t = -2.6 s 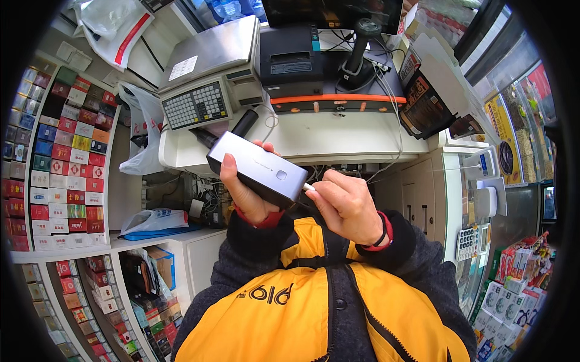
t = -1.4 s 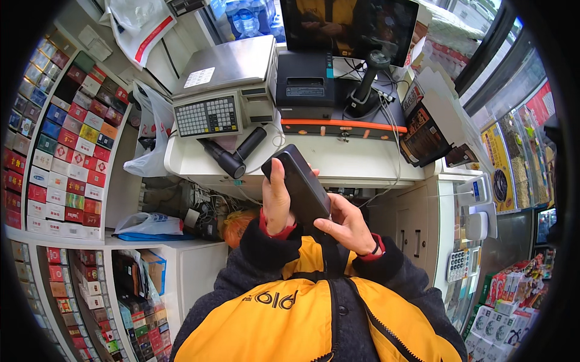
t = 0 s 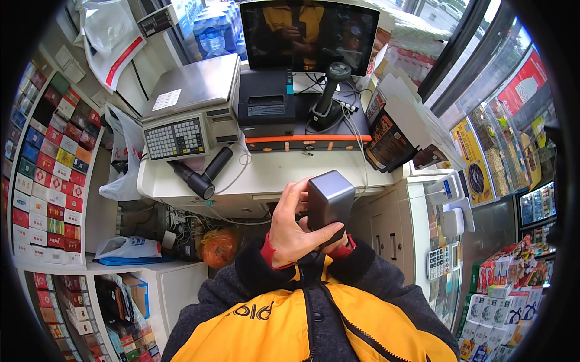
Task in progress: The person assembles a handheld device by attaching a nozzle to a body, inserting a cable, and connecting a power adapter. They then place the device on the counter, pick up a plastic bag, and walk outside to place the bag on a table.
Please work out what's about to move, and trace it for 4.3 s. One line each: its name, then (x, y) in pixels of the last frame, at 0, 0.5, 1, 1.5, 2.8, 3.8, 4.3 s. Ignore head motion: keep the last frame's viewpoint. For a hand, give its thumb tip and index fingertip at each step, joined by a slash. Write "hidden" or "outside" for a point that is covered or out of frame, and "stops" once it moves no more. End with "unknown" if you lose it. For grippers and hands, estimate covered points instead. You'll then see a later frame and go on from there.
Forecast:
dark gray power bank: (329, 206) (298, 201) (265, 196) (248, 180) (238, 214) (177, 209) (171, 224)
white charging cable: hidden hidden (293, 216) (307, 221) (326, 209) (288, 211) (263, 207)
left hand: (338, 228)/(313, 180) (317, 207)/(303, 185) (256, 177)/(269, 179) (236, 160)/(251, 162) (227, 203)/(235, 203) (166, 203)/(176, 199) (160, 219)/(173, 216)
right hand: (316, 210)/(302, 202) (322, 201)/(298, 203) (294, 221)/(291, 228) (306, 224)/(310, 230) (309, 213)/(314, 220) (284, 212)/(289, 217) (260, 206)/(267, 209)

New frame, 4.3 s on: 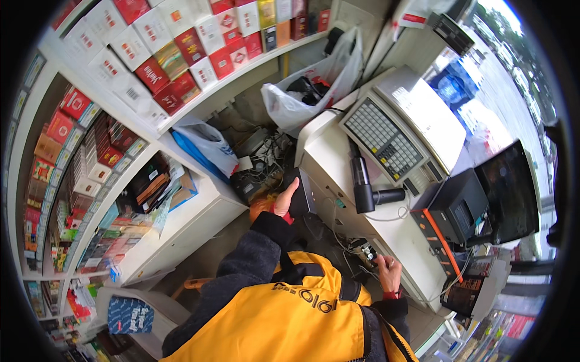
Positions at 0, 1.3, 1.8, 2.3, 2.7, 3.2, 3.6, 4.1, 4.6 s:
dark gray power bank: (300, 191) (183, 224) (181, 221) hidden hidden hidden hidden hidden hidden
white charging cable: (379, 259) (383, 258) (383, 261) (403, 293) (399, 317) (411, 350) (430, 342) (441, 341) (428, 351)
left hand: (296, 178)/(306, 185) (165, 219)/(171, 218) (163, 215)/(168, 216) (232, 218)/(231, 220) (376, 278)/(386, 275) (406, 346)/(404, 347) (426, 343)/(424, 344) (439, 341)/(437, 343) (428, 351)/(425, 353)
right hand: (380, 257)/(378, 262) (380, 254)/(379, 263) (384, 254)/(376, 265) (407, 281)/(396, 288) (402, 304)/(394, 308) (411, 356)/(409, 354) outside outside outside

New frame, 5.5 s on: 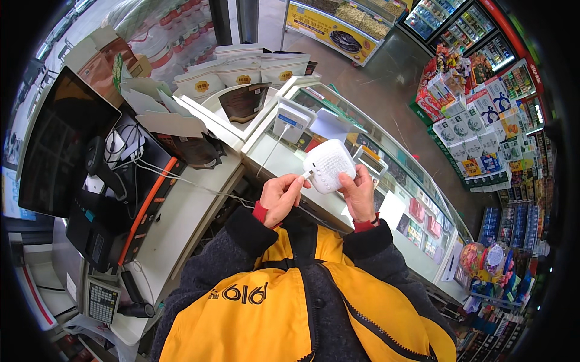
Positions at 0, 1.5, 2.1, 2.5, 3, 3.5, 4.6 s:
white charging cable: (306, 176) (291, 173) (291, 172) (286, 172) (281, 179) (273, 181) hidden
small white speaker with green face: (329, 166) (311, 165) (312, 164) (310, 164) (309, 171) (306, 171) (313, 165)
left hand: (302, 179)/(308, 188) (288, 174)/(290, 180) (289, 174)/(291, 180) (286, 173)/(288, 180) (282, 181)/(286, 184) (281, 181)/(283, 180) (318, 190)/(290, 146)
right hand: (343, 174)/(346, 169) (313, 183)/(317, 154) (313, 182)/(318, 155) (310, 182)/(318, 157) (310, 192)/(316, 169) (306, 193)/(315, 174) (343, 141)/(346, 134)

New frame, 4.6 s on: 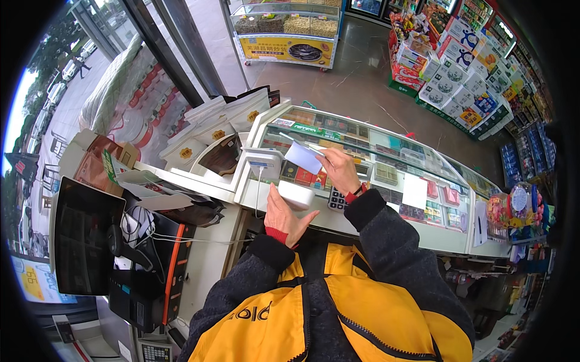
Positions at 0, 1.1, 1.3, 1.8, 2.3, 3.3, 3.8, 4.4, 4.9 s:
small white speaker with green face: (295, 195) (308, 159) stops
thin white sign stand: (304, 156) (312, 150) (314, 147) (315, 148) (319, 148) (315, 147) (315, 147) (315, 147) hidden
white and blue payment terminal: (263, 163) (263, 163) (263, 163) (263, 163) (270, 143) (266, 145) stops
left hand: (313, 212)/(272, 184) (323, 171)/(291, 147) (325, 172)/(292, 146) (286, 174)/(246, 159) (284, 158)/(256, 142) (347, 216)/(338, 182) (330, 214)/(324, 190) (357, 254)/(355, 253) (391, 274)/(379, 271)
right hand: (318, 159)/(319, 152) (326, 163)/(325, 155) (329, 161)/(329, 152) (333, 160)/(332, 153) (336, 162)/(335, 153) (378, 180)/(380, 171) (379, 199)/(383, 190) (387, 271)/(387, 275) (359, 323)/(352, 326)

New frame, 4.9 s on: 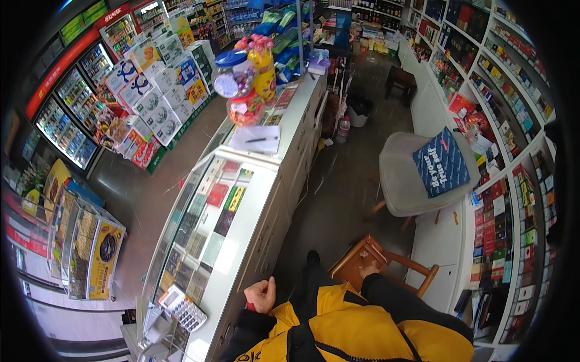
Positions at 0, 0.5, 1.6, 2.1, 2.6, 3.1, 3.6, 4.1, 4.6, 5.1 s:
left hand: (273, 279)/(268, 292) (350, 217)/(338, 222) (378, 104)/(371, 108) (397, 82)/(391, 85) (393, 59)/(390, 62) (390, 51)/(388, 54) (374, 39)/(373, 42) (366, 33)/(366, 36) (366, 31)/(366, 34) (351, 31)/(352, 34)
right hand: (359, 267)/(363, 272) (360, 253)/(360, 259) (394, 173)/(395, 180) (404, 113)/(405, 119) (414, 97)/(417, 103) (418, 94)/(420, 99) (391, 65)/(394, 68) (397, 68)/(400, 71) (374, 45)/(377, 47) (352, 35)/(355, 36)

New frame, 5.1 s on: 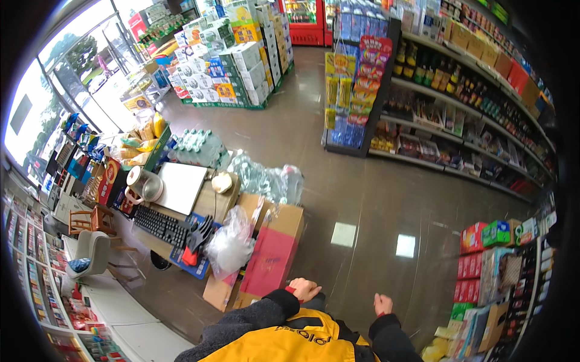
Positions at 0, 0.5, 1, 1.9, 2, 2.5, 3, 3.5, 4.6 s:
left hand: (322, 288)/(314, 290) (399, 242)/(396, 244) (414, 182)/(419, 187) (481, 162)/(478, 162) (482, 157)/(478, 157) (523, 184)/(522, 183) (511, 203)/(510, 204) (504, 203)/(504, 204) (473, 216)/(471, 218)
right hand: (376, 295)/(376, 303) (408, 309)/(404, 318) (448, 233)/(448, 232) (481, 232)/(478, 234) (489, 218)/(488, 220) (491, 226)/(489, 226) (463, 183)/(461, 183) (461, 176)/(460, 176) (435, 173)/(436, 173)

